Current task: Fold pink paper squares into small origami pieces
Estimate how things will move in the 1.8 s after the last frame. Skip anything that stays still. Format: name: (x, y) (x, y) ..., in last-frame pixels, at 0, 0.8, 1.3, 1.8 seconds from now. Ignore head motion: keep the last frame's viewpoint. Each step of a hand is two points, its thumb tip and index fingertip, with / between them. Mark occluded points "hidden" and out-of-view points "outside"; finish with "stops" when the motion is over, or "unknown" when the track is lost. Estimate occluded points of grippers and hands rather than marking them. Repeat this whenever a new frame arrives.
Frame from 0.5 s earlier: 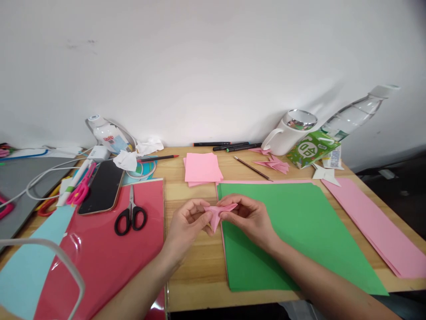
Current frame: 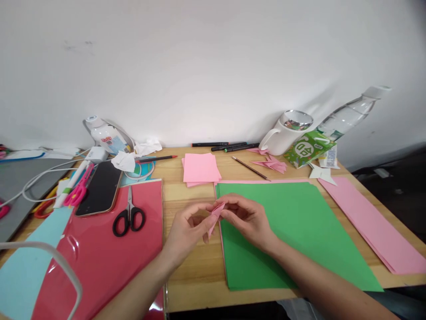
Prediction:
left hand: (220, 215)/(218, 209) (221, 219)/(221, 218) (222, 219)/(223, 219) (220, 218)/(222, 216)
right hand: (221, 214)/(217, 206) (223, 212)/(218, 216) stops

